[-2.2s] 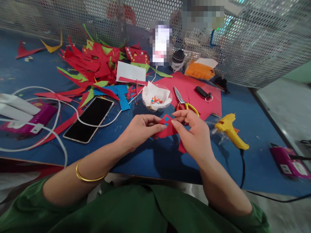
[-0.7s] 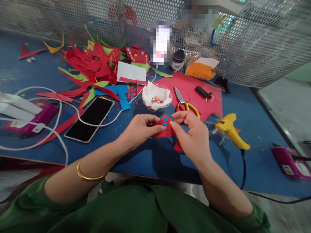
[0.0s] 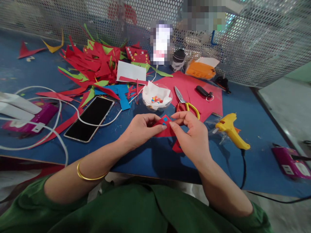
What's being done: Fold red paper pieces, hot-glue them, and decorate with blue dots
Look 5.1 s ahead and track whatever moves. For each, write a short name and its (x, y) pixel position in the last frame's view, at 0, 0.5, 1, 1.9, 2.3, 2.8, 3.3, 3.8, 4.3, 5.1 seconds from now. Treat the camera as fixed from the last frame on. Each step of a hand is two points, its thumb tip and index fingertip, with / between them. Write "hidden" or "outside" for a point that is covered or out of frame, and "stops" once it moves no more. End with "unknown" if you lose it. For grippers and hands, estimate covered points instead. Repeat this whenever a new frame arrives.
red paper cutout with blue dots: (169, 130) (170, 126) (171, 128) (173, 113) (174, 115) (174, 115) (174, 113) stops
yellow hot glue gun: (231, 130) (231, 130) (231, 130) (231, 130) (233, 128) (212, 133) (177, 141) stops
left hand: (168, 127)/(165, 128) (167, 116)/(162, 125) (170, 121)/(165, 126) (157, 109)/(156, 112) (158, 111)/(158, 114) (162, 119)/(163, 117) (162, 120)/(164, 114) stops
right hand: (172, 123)/(172, 118) (176, 119)/(174, 116) (173, 121)/(172, 118) (230, 124)/(239, 115) (229, 134)/(230, 128) unknown

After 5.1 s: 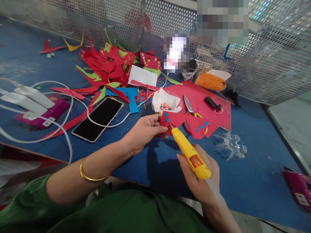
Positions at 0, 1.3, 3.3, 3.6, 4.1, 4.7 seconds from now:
yellow hot glue gun: (190, 154) (190, 154) (252, 150) (244, 139) (240, 142) (271, 166)
right hand: (179, 153)/(188, 164) (179, 154)/(190, 166) (231, 148)/(234, 143) (236, 141)/(241, 141) (234, 144)/(239, 144) (194, 133)/(193, 126)

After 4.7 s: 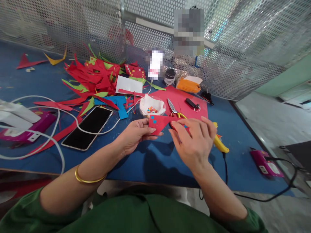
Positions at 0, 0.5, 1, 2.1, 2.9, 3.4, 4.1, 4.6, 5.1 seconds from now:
red paper cutout with blue dots: (166, 122) (166, 123) (169, 122) (168, 128) (173, 132) (174, 133) (173, 133) (172, 130) (174, 122)
small blue dot: hidden hidden hidden hidden hidden hidden hidden (158, 101) (182, 113)
left hand: (157, 129)/(160, 123) (157, 131)/(160, 125) (156, 128)/(158, 122) (161, 133)/(161, 129) (161, 134)/(156, 138) (160, 136)/(159, 139) (161, 135)/(156, 139) (162, 133)/(160, 134) (161, 124)/(158, 128)
right hand: (175, 128)/(173, 123) (174, 127)/(172, 128) (219, 115)/(220, 122) (166, 124)/(164, 120) (153, 106)/(150, 108) (150, 109)/(148, 112) (151, 107)/(150, 108) (158, 103)/(160, 104) (183, 114)/(182, 115)

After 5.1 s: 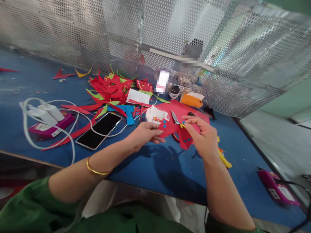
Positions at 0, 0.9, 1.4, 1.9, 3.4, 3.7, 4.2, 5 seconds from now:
red paper cutout with blue dots: (176, 130) (172, 133) (167, 131) (165, 129) (170, 128) (170, 130) (170, 128) (171, 135)
small blue dot: (184, 122) (174, 131) hidden hidden (166, 133) (166, 135) (165, 134) (171, 133)
right hand: (185, 124)/(183, 125) (174, 132)/(175, 134) (173, 132)/(170, 133) (165, 138)/(158, 137) (170, 132)/(169, 134) (169, 135)/(169, 138) (167, 134)/(167, 136) (172, 133)/(174, 136)

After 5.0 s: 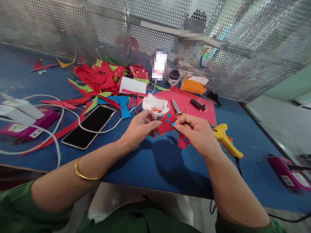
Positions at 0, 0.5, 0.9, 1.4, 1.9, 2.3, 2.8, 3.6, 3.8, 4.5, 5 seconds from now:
red paper cutout with blue dots: (173, 127) (170, 125) (170, 126) (170, 126) (172, 129) (172, 130) (172, 129) (170, 132) (168, 134) (170, 121) (172, 119)
small blue dot: (173, 124) (167, 127) (166, 127) (166, 127) (166, 127) (164, 128) (163, 129) (161, 130) (159, 133) hidden hidden
left hand: (165, 122)/(159, 121) (166, 126)/(166, 128) (166, 127)/(166, 130) (166, 127)/(166, 130) (167, 127)/(165, 130) (168, 127)/(165, 130) (167, 128)/(167, 128) (166, 121)/(163, 127) (165, 119)/(162, 126) (161, 116)/(159, 122) (162, 117)/(161, 122)
right hand: (174, 124)/(176, 128) (171, 127)/(171, 130) (170, 128)/(170, 131) (170, 128)/(170, 131) (174, 122)/(173, 117) (172, 124)/(172, 118) (172, 123)/(173, 118) (170, 126)/(170, 120) (168, 128)/(168, 123) (177, 119)/(175, 118) (178, 119)/(177, 117)

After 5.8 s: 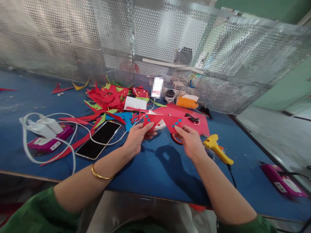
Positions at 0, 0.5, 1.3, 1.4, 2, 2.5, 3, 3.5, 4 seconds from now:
red paper cutout with blue dots: (163, 120) (169, 116) (175, 115) (168, 120) (168, 128) (168, 130) (169, 131) (170, 133) (164, 128)
small blue dot: hidden (158, 119) (168, 121) (165, 123) hidden hidden hidden hidden hidden
left hand: (156, 121)/(153, 125) (150, 118)/(148, 120) (163, 116)/(163, 118) (161, 118)/(163, 120) (166, 126)/(167, 129) (165, 121)/(167, 121) (167, 125)/(164, 129) (168, 127)/(168, 129) (155, 109)/(151, 116)
right hand: (174, 126)/(175, 128) (181, 124)/(182, 124) (190, 120)/(189, 117) (188, 121)/(189, 117) (173, 130)/(171, 125) (175, 130)/(170, 131) (177, 129)/(173, 132) (173, 130)/(172, 131) (179, 127)/(178, 128)

